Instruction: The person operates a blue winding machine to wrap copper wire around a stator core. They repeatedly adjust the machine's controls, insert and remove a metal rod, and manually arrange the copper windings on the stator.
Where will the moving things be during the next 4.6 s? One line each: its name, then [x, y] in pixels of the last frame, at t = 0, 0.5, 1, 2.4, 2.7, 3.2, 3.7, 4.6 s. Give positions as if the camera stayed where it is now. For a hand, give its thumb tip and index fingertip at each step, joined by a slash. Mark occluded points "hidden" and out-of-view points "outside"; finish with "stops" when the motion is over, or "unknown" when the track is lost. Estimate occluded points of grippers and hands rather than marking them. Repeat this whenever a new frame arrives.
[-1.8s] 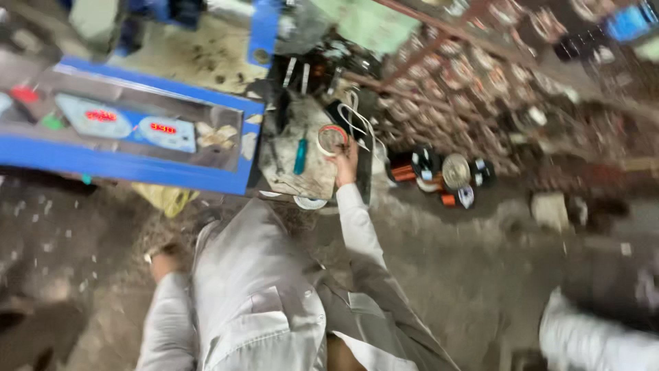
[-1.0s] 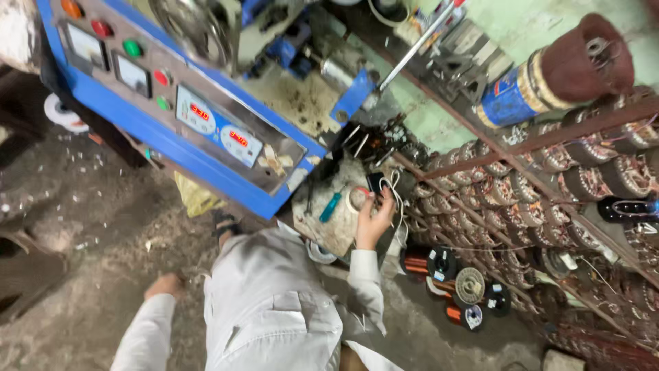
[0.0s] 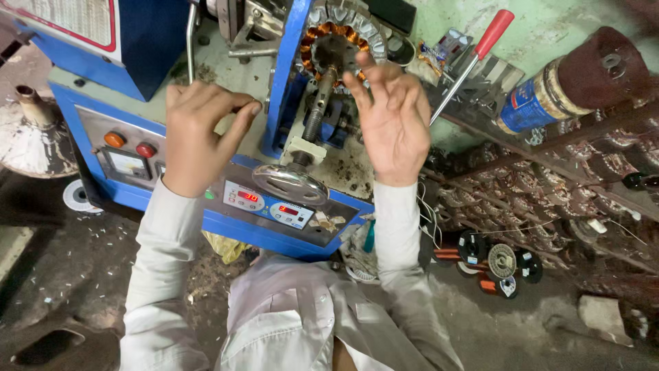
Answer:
left hand: [258, 106]/[251, 105] [230, 203]/[219, 197] [246, 231]/[224, 215] [251, 227]/[232, 205] [252, 227]/[233, 203] [251, 226]/[232, 202] [286, 228]/[255, 224] [260, 233]/[242, 222]
right hand: [410, 92]/[389, 111] [381, 113]/[372, 120] [342, 123]/[341, 127] [345, 114]/[345, 124] [344, 113]/[345, 122] [343, 115]/[342, 122] [344, 112]/[342, 121] [339, 117]/[340, 124]

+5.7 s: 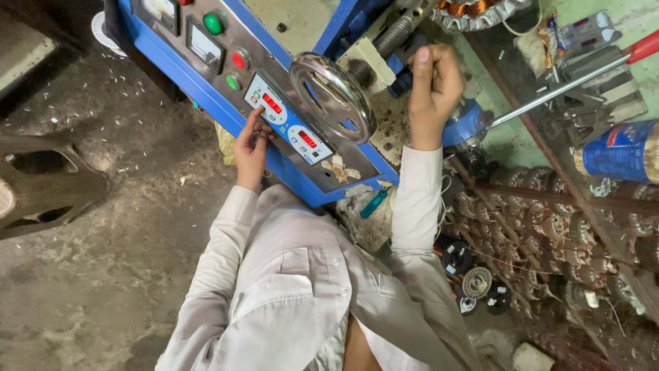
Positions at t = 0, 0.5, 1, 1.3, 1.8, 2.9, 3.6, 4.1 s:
right hand: [424, 53]/[419, 61] [421, 51]/[416, 59] [421, 52]/[417, 61] [421, 52]/[415, 63] [417, 54]/[414, 65] [414, 53]/[410, 64] stops

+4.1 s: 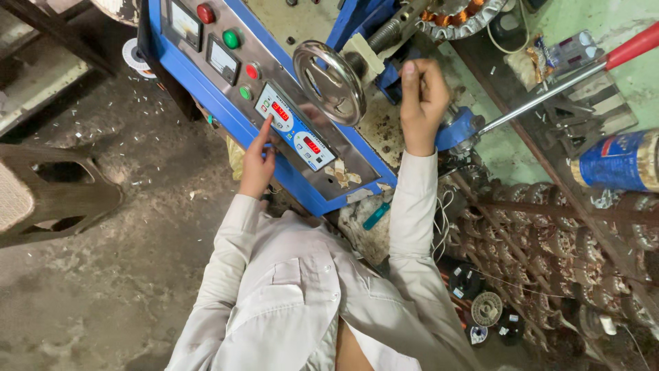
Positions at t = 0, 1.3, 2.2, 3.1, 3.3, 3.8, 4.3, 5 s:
left hand: [272, 151]/[269, 117] [257, 119]/[249, 110] [264, 109]/[254, 110] [333, 152]/[329, 150] [399, 120]/[403, 93] [412, 38]/[422, 25] [438, 29]/outside [392, 29]/[408, 11]
right hand: [408, 68]/[406, 76] [413, 67]/[410, 76] [415, 73]/[413, 78] [420, 122]/[421, 116] [418, 121]/[423, 114] [472, 145]/[464, 141] outside [472, 47]/[477, 37]

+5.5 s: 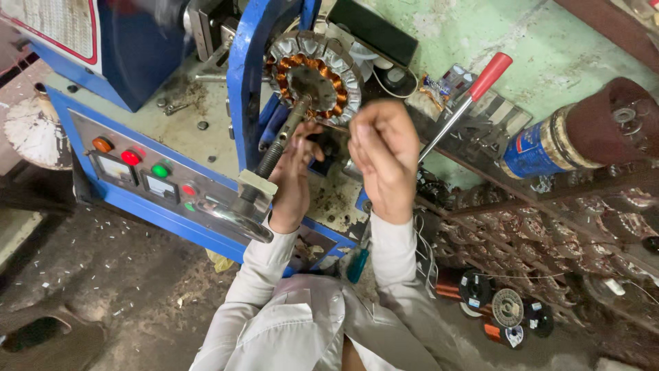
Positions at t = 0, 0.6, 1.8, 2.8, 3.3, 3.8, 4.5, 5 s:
left hand: [297, 137]/[304, 118] [283, 139]/[280, 114] [277, 146]/[265, 119] [277, 135]/[296, 130] [252, 129]/[275, 128] [268, 138]/[273, 126] [293, 141]/[304, 136] [294, 149]/[278, 128]
right hand: [363, 129]/[362, 121] [292, 123]/[293, 96] [304, 131]/[296, 111] [302, 125]/[311, 101] [269, 121]/[265, 93] [284, 125]/[283, 95] [327, 154]/[335, 146] [287, 135]/[287, 109]

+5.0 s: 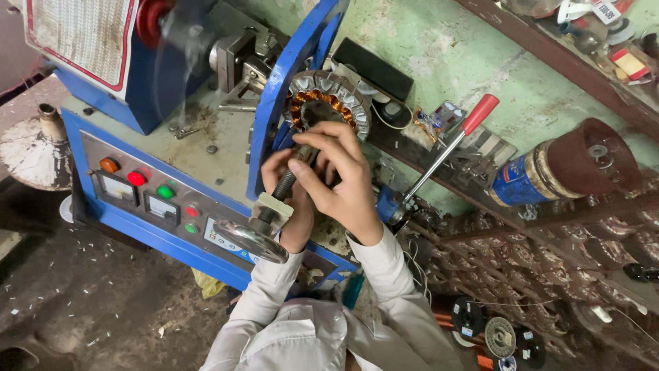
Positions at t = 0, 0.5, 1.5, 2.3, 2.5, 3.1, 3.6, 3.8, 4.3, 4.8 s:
left hand: [302, 175]/[288, 155] [289, 187]/[294, 175] [310, 160]/[309, 140] [296, 167]/[304, 162] [290, 162]/[293, 165] [266, 154]/[283, 155] [275, 157]/[292, 159] [269, 164]/[283, 160] [340, 210]/[330, 207] [342, 211]/[338, 208]
right hand: [300, 162]/[302, 139] [307, 174]/[310, 176] [350, 138]/[343, 149] [346, 174]/[338, 177] [334, 165]/[338, 154] [306, 159]/[304, 147] [331, 213]/[334, 210] [344, 220]/[348, 214] [339, 222]/[339, 213] [340, 222]/[338, 213]

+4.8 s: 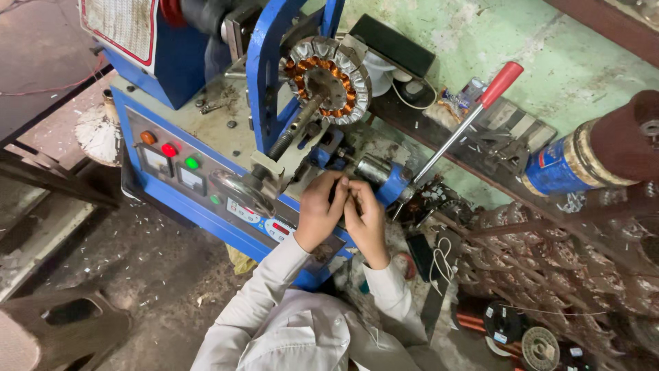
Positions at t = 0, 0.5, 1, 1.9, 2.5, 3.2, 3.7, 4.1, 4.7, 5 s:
metal lever with red handle: [466, 122] [466, 122] [466, 122] [466, 122] [466, 122] [481, 123] [464, 164] [460, 184] [460, 178] [426, 231]
stator with copper windings: [324, 82] [324, 82] [324, 82] [324, 82] [324, 82] [324, 82] [325, 96] [326, 92] [326, 91] [328, 108]
left hand: [345, 181]/[342, 178] [347, 186]/[341, 187] [350, 186]/[345, 194] [350, 187]/[344, 195] [356, 187]/[349, 193] [326, 250]/[335, 224] [285, 102]/[303, 78] [285, 100]/[301, 77] [285, 99]/[306, 77] [282, 106]/[303, 81]
right hand: [347, 195]/[346, 186] [347, 198]/[346, 194] [348, 202]/[345, 197] [348, 201]/[347, 195] [365, 190]/[365, 185] [455, 102]/[486, 82] [545, 58]/[525, 94] [543, 111]/[517, 153] [539, 116]/[517, 156] [506, 211]/[471, 250]

